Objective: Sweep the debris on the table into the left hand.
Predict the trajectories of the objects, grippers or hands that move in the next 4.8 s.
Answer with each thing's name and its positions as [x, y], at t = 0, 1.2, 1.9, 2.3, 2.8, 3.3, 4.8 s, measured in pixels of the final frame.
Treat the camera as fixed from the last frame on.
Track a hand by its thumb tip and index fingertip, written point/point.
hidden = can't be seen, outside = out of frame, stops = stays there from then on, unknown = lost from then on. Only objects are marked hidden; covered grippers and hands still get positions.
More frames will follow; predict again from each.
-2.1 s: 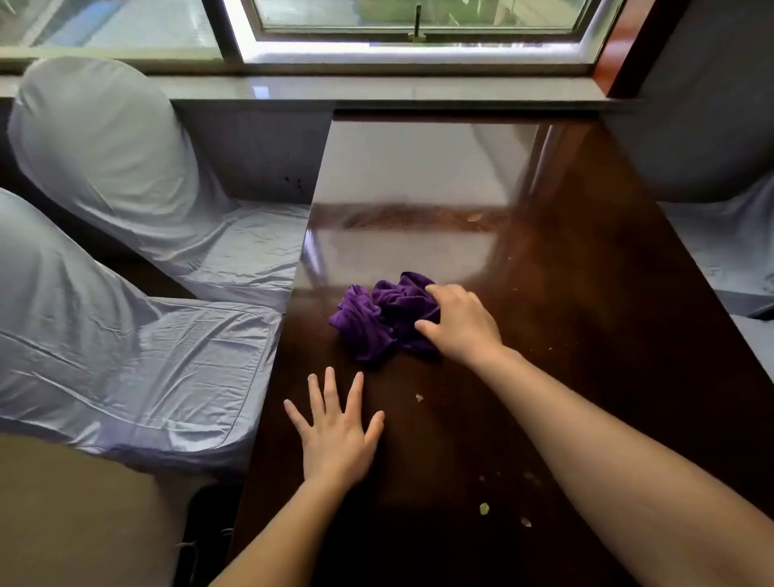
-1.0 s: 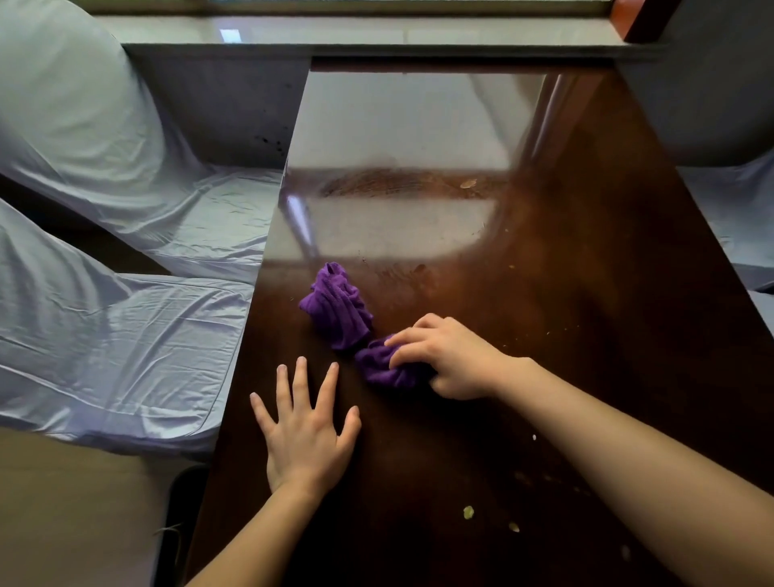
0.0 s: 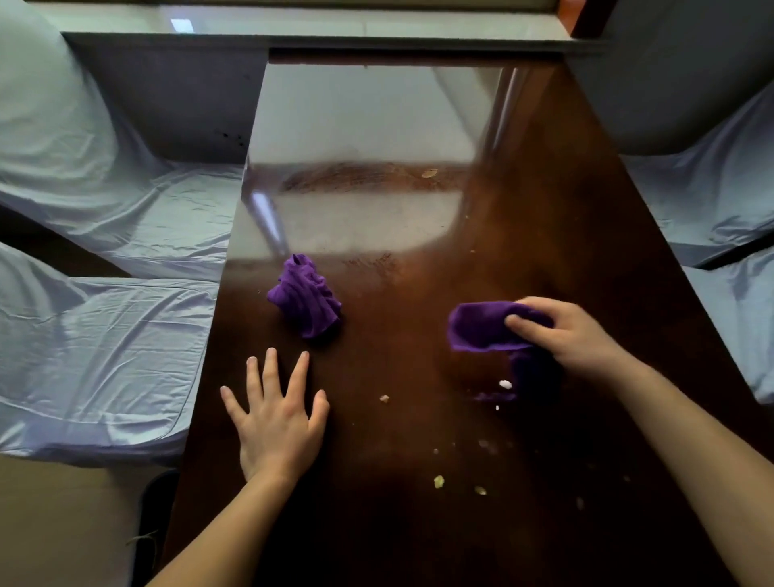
purple cloth with loose thread: [502, 336] [590, 485] [535, 490] [522, 462] [433, 458] [403, 371] [429, 437]
small debris crumbs: [462, 445] [462, 445] [462, 445] [462, 445] [392, 442] [372, 442] [372, 442]
left hand: [320, 395]/[301, 357] [316, 390]/[298, 356] [313, 432]/[300, 399] [311, 431]/[301, 398] [310, 431]/[300, 399] [306, 430]/[301, 402] [228, 462]/[241, 430]
right hand: [518, 325]/[509, 322] [573, 481]/[580, 472] [530, 490]/[544, 482] [530, 450]/[533, 444] [430, 452]/[433, 437] [403, 358]/[404, 352] [430, 414]/[438, 413]

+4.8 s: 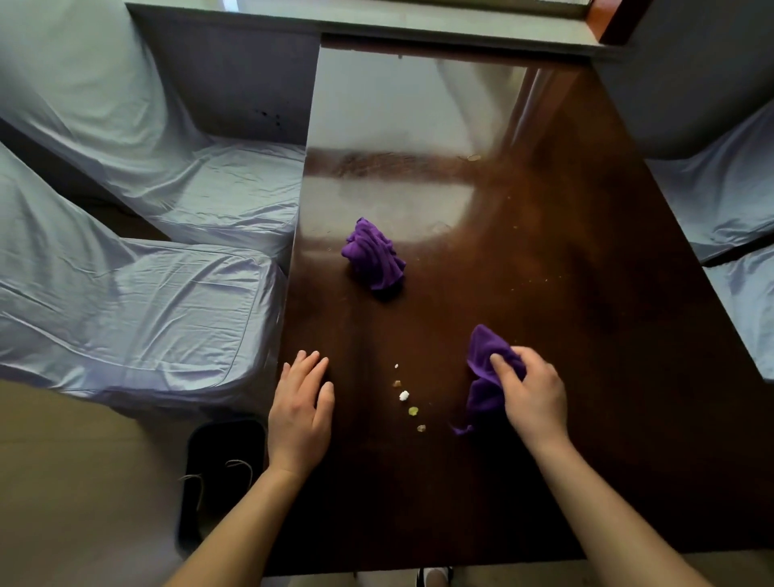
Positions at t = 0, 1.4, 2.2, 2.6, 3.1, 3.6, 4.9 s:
purple cloth with loose thread: [490, 373] [413, 422] [351, 446] [433, 445] [371, 443] [307, 439] [257, 470]
small debris crumbs: [408, 401] [385, 431] [324, 443] [311, 452] [311, 452] [279, 443] [247, 467]
left hand: [326, 381]/[326, 361] [265, 410]/[272, 384] [233, 412]/[267, 391] [229, 415]/[264, 395] [225, 420]/[250, 397] [227, 420]/[250, 398] [230, 437]/[251, 418]
right hand: [492, 353]/[497, 354] [429, 408]/[434, 409] [373, 424]/[375, 432] [437, 434]/[441, 439] [380, 427]/[382, 429] [307, 423]/[314, 417] [268, 444]/[269, 447]

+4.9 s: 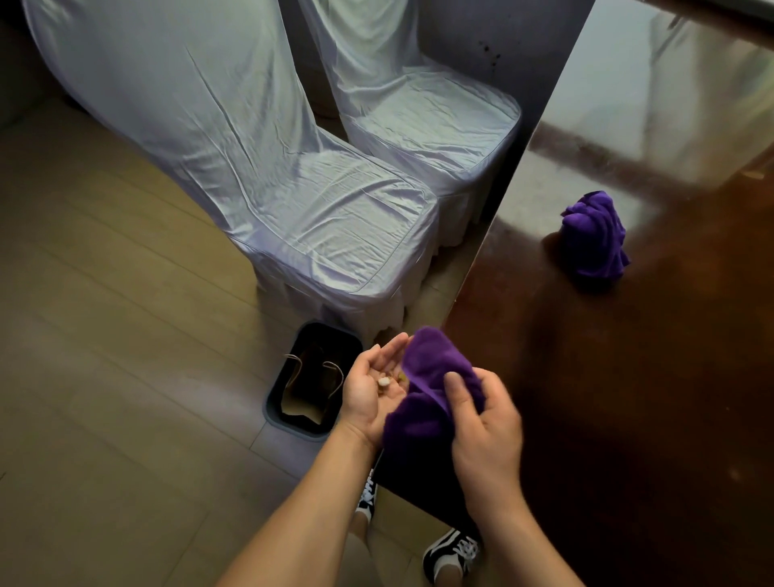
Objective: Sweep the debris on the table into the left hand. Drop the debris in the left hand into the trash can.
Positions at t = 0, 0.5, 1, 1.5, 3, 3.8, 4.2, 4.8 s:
purple cloth with loose thread: [429, 393] [515, 384] [454, 394] [456, 373] [451, 380] stops
small debris crumbs: [389, 381] [390, 380] [388, 381] [286, 400] [300, 367] hidden hidden hidden
left hand: [386, 347]/[413, 340] [388, 346]/[414, 340] [382, 349]/[406, 340] [269, 373]/[288, 359] [281, 346]/[297, 345] [289, 352]/[288, 340] [265, 343]/[280, 340] [280, 356]/[284, 337]
right hand: [450, 375]/[446, 378] [517, 367]/[520, 370] [474, 377]/[467, 371] [471, 369]/[473, 360] [460, 374]/[470, 362] stops

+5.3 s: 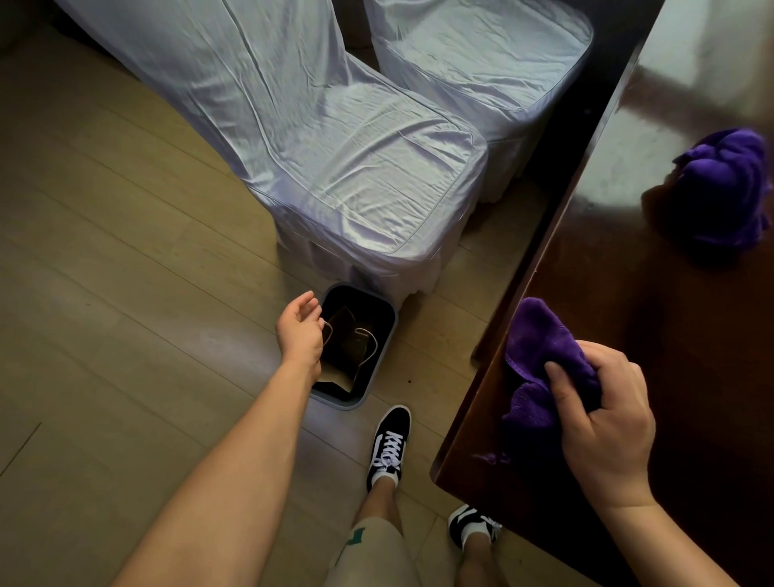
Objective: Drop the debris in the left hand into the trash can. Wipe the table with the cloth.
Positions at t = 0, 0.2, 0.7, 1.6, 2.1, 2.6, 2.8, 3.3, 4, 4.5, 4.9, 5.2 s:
purple cloth with loose thread: [542, 373] [541, 374] [543, 374] outside outside outside stops
crumpled purple cloth: [720, 190] [720, 190] [720, 190] [720, 190] [720, 190] [743, 163] outside outside outside outside outside outside
left hand: [317, 319]/[312, 298] [319, 322]/[316, 299] [336, 325]/[337, 300] [631, 271]/[636, 227] [687, 231]/[665, 179] [667, 238]/[633, 208] [669, 239]/[644, 199] outside outside outside outside outside
right hand: [554, 366]/[562, 348] [554, 366]/[562, 349] [556, 367]/[559, 350] outside outside [767, 158]/outside outside outside outside outside outside outside

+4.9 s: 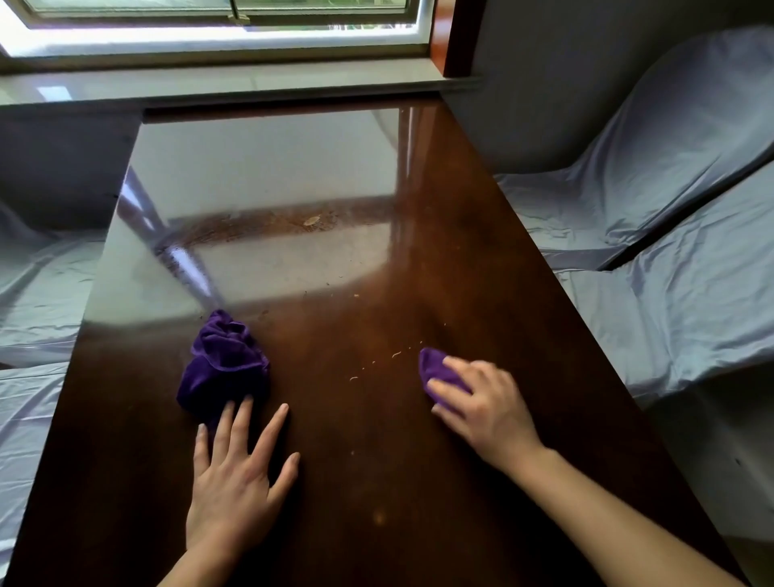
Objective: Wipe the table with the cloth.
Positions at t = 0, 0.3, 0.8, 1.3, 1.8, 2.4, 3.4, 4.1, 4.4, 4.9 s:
crumpled purple cloth: [443, 375] [476, 298] [444, 337] [384, 368] [341, 383] [276, 310] [329, 292] [271, 275] [320, 245] [339, 267]
right hand: [439, 406]/[435, 382] [458, 311]/[466, 298] [440, 353]/[442, 334] [392, 381]/[391, 360] [347, 417]/[338, 392] [279, 332]/[282, 320] [323, 267]/[329, 250] [261, 300]/[265, 290] [320, 254]/[322, 246] [341, 282]/[340, 277]

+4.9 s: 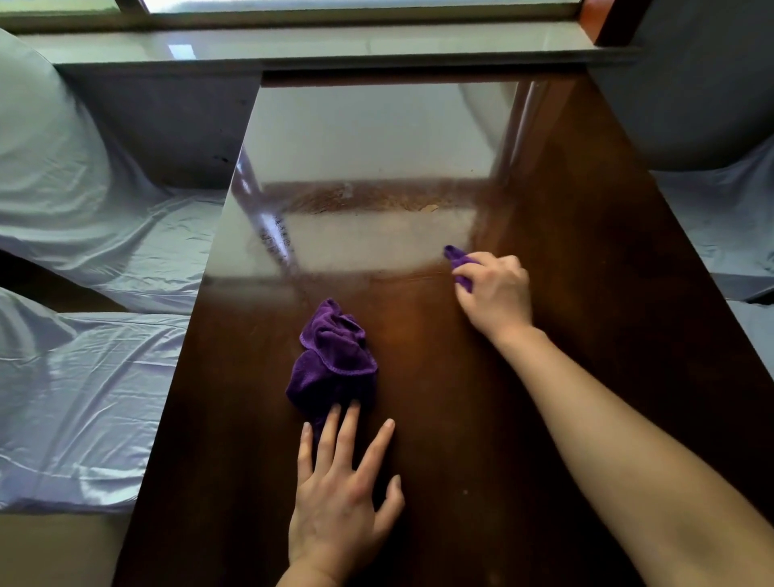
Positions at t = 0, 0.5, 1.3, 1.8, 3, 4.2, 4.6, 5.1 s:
crumpled purple cloth: [463, 269] [494, 406] [720, 421] outside outside [408, 319] [410, 228] [304, 257]
left hand: [395, 485]/[387, 423] [393, 479]/[386, 422] [395, 476]/[386, 418] [395, 479]/[387, 420] outside/[233, 527] [281, 406]/[278, 370] stops
right hand: [462, 286]/[460, 279] [499, 437]/[488, 418] [703, 435]/[715, 415] outside outside [389, 343]/[385, 318] [419, 250]/[418, 230] [294, 289]/[296, 283]

